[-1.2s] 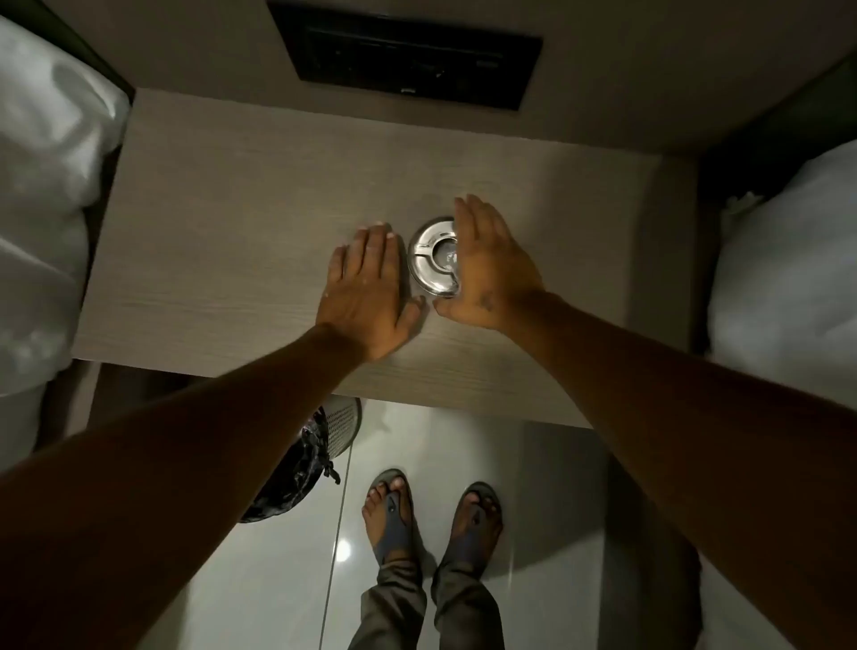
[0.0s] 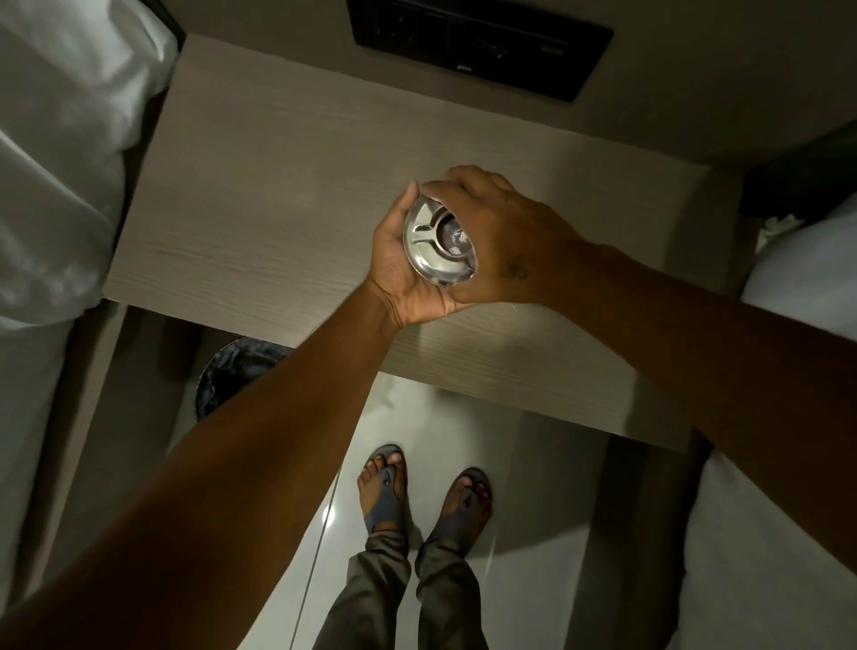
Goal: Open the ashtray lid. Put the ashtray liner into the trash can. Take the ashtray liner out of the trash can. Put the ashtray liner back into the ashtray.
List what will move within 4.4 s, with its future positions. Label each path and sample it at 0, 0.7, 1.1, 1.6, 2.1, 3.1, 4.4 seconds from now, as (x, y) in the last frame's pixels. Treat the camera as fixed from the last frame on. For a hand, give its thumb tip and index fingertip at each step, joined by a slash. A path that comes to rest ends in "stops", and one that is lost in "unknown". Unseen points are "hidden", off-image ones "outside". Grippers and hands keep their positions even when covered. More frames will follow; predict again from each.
round steel ashtray lid with center hole: (449, 239) (479, 233) (475, 236) (477, 238) (477, 238) (477, 238) (490, 226)
round steel ashtray bowl: (443, 245) (349, 262) (344, 260) (204, 381) (237, 383) (223, 382) (429, 250)
left hand: (432, 190)/(499, 221) (313, 228)/(391, 245) (298, 227)/(380, 237) (199, 355)/(219, 342) (275, 365)/(205, 369) (233, 365)/(216, 358) (408, 218)/(473, 231)
right hand: (444, 284)/(431, 183) (462, 278)/(479, 189) (452, 278)/(488, 200) (397, 321)/(413, 257) (386, 322)/(399, 265) (391, 313)/(396, 266) (468, 289)/(469, 207)

